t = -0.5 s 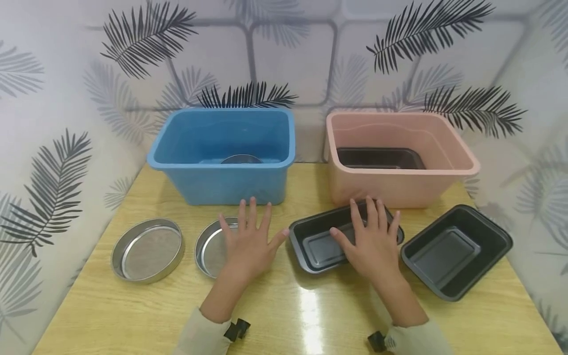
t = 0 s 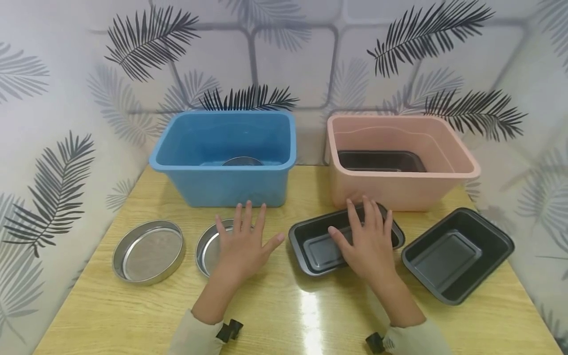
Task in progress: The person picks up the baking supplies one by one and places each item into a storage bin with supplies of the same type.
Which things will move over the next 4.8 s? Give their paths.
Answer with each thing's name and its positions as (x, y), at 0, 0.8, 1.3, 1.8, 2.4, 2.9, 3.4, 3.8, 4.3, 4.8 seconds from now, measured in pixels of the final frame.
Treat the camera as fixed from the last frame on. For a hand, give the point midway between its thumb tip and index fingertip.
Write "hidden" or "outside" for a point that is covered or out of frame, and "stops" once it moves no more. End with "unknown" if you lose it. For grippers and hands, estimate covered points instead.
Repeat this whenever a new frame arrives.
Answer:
round metal sieve: (225, 250) (225, 250) (225, 250) (225, 250) (225, 250) (227, 251) (227, 252) (226, 251) (223, 242) (219, 214)
left hand: (277, 215) (255, 204) (219, 184) (187, 167) (163, 154) (168, 151) stops
right hand: (336, 211) (321, 210) (291, 215) (262, 224) (253, 228) (252, 231) (253, 231) (255, 231) (255, 224) (255, 198)

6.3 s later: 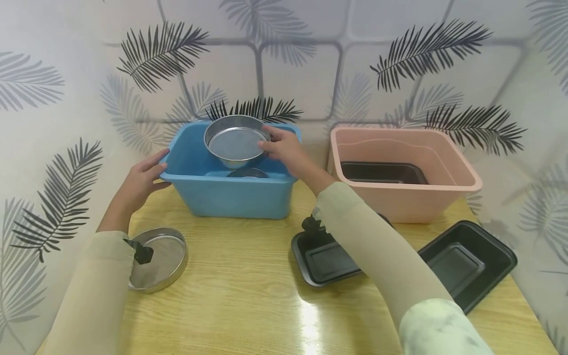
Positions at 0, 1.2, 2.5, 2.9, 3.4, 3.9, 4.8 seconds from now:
round metal sieve: (237, 141) (232, 164) (243, 171) stops
right hand: (263, 138) (247, 155) (244, 149) (239, 147) (219, 163) (192, 211) (182, 239)

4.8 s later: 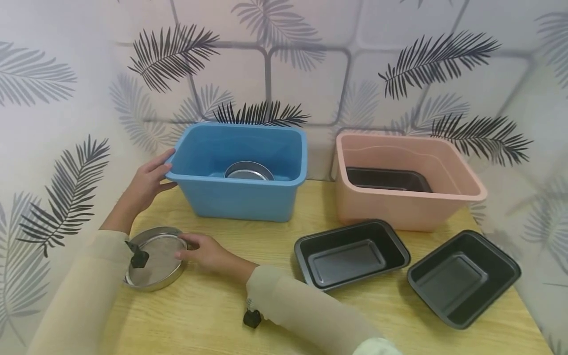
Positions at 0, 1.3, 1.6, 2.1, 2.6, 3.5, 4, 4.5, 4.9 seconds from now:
round metal sieve: (156, 258) (169, 258) (180, 254) (195, 243) (210, 223) (236, 157) (245, 140) (241, 145) (238, 157)
right hand: (186, 239) (198, 232) (206, 228) (224, 219) (240, 201) (267, 147) (273, 134) (264, 137) (257, 144)

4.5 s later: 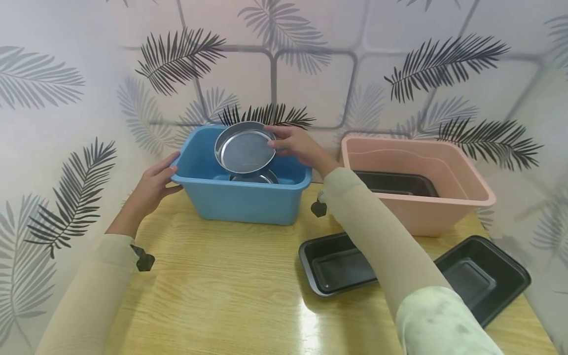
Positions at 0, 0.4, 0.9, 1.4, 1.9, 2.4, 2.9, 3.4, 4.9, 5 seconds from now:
round metal sieve: (246, 148) (243, 160) (246, 162) (260, 171) stops
right hand: (268, 139) (262, 147) (263, 151) (265, 149) (261, 147) (266, 146) (292, 142) (328, 149) (469, 177) (469, 181)

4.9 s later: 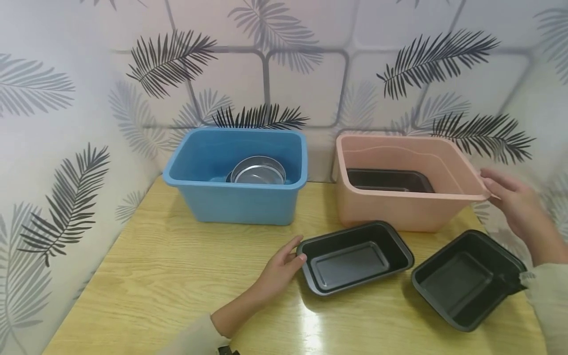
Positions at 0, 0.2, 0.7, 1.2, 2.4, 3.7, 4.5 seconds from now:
long dark loaf pan: (356, 258) (356, 259) (356, 258) (356, 258) (374, 243) (391, 174) (399, 164)
left hand: (303, 238) (306, 240) (307, 245) (307, 246) (312, 227) (331, 162) (351, 149)

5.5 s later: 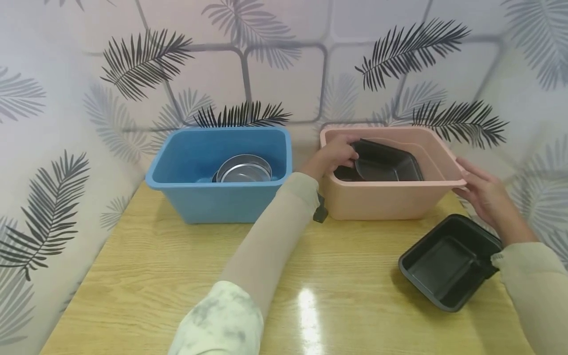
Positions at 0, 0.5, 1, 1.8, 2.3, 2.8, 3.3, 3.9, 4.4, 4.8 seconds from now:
left hand: (354, 149) (356, 149) (356, 144) (365, 146) (374, 167) (380, 201) (389, 228) (404, 254) stops

